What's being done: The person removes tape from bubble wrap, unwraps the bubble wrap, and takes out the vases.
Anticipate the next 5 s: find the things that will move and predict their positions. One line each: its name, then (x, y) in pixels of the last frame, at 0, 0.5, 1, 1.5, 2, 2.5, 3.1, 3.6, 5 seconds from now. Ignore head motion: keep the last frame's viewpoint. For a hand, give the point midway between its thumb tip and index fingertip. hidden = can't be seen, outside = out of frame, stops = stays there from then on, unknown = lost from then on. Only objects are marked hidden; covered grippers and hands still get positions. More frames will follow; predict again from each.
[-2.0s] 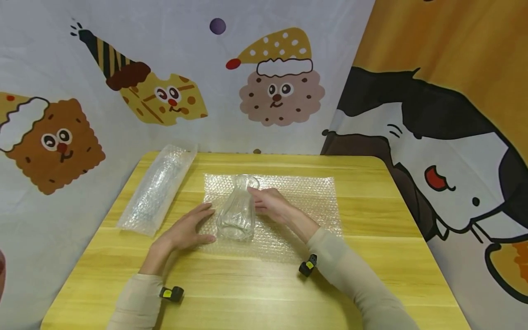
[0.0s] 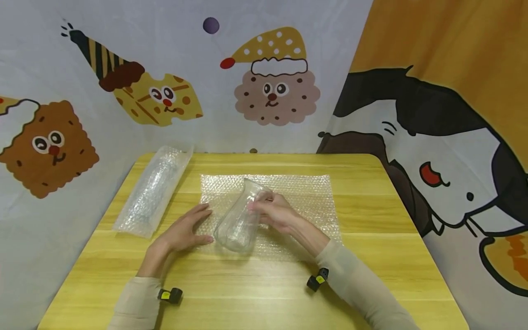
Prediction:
clear flared glass vase: (243, 217) (261, 202) (288, 182) (313, 166) (332, 153) (329, 147) (325, 149) stops
right hand: (253, 204) (274, 191) (299, 174) (324, 159) (340, 146) (335, 141) (329, 142) (330, 143) (290, 231)

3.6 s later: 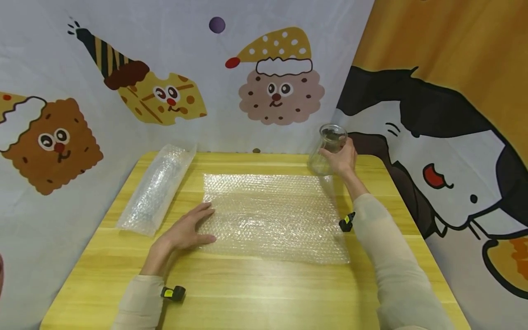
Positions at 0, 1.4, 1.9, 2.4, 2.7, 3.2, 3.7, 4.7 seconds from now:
flat bubble wrap sheet: (273, 216) (272, 216) (284, 218) (307, 219) (318, 220) (329, 221) (333, 222) (334, 223)
left hand: (216, 224) (216, 225) (229, 230) (256, 234) (269, 236) (282, 238) (283, 239) (250, 211)
right hand: (333, 144) (292, 232) (309, 234) (336, 237) (346, 237) (356, 236) (360, 237) (317, 209)

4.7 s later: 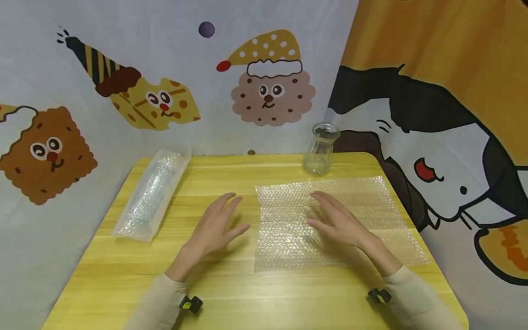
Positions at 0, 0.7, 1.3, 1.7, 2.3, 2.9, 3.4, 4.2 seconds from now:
whitish bubble wrap wrapper: (153, 194) (153, 194) (153, 194) (153, 194) (155, 192) (164, 193) (173, 193) (214, 188)
bluish glass vase: (152, 196) (152, 196) (152, 196) (152, 196) (154, 194) (164, 195) (173, 195) (214, 190)
left hand: (246, 212) (190, 196) (140, 191) (130, 195) (136, 191) (149, 192) (158, 195) (201, 192)
right hand: (312, 207) (258, 199) (211, 191) (187, 194) (174, 195) (174, 195) (183, 195) (227, 190)

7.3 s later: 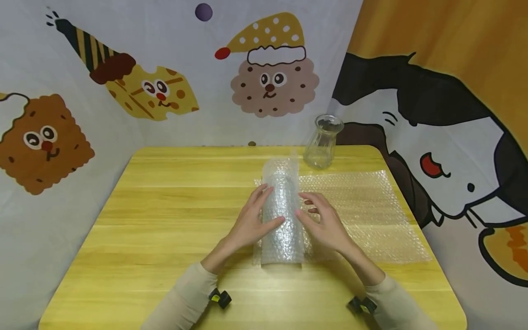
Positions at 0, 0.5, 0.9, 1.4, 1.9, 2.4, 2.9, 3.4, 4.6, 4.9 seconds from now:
right hand: (300, 204) (291, 199) (295, 198) (296, 196) (296, 196) (299, 196) (301, 194) (311, 195) (310, 212) (310, 217)

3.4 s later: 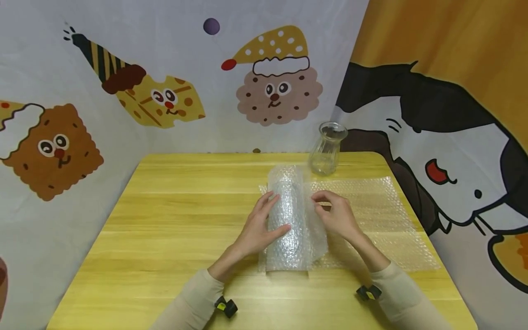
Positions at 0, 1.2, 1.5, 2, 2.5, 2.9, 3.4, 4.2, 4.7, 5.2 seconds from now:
whitish bubble wrap wrapper: (291, 218) (294, 219) (294, 219) (293, 219) (292, 220) (291, 220) (290, 220) (287, 220) (283, 221) (281, 220)
bluish glass vase: (286, 219) (286, 219) (285, 220) (283, 220) (279, 220) (274, 219) (272, 220) (265, 220) (259, 220) (254, 220)
left hand: (286, 211) (285, 212) (284, 211) (277, 212) (271, 213) (264, 214) (279, 210) (276, 220) (264, 220) (254, 220)
right hand: (316, 202) (316, 219) (316, 224) stops

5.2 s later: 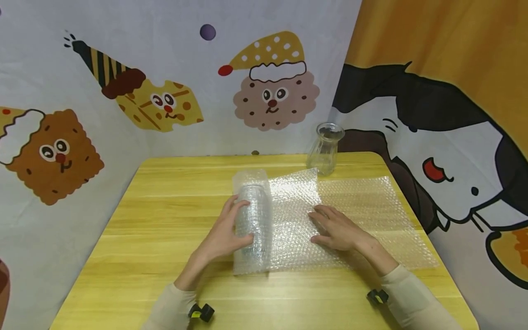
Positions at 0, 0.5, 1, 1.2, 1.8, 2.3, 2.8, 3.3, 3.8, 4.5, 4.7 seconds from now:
whitish bubble wrap wrapper: (280, 221) (277, 222) (277, 222) (277, 222) (277, 222) (274, 222) (272, 222) (270, 223) stops
bluish glass vase: (252, 221) (248, 222) (248, 221) (248, 221) (247, 221) (243, 221) (239, 221) (233, 221) (227, 221) stops
left hand: (253, 221) (242, 222) (242, 222) (247, 220) (261, 216) (254, 216) (245, 215) (231, 214) (220, 214) (218, 215) (224, 210)

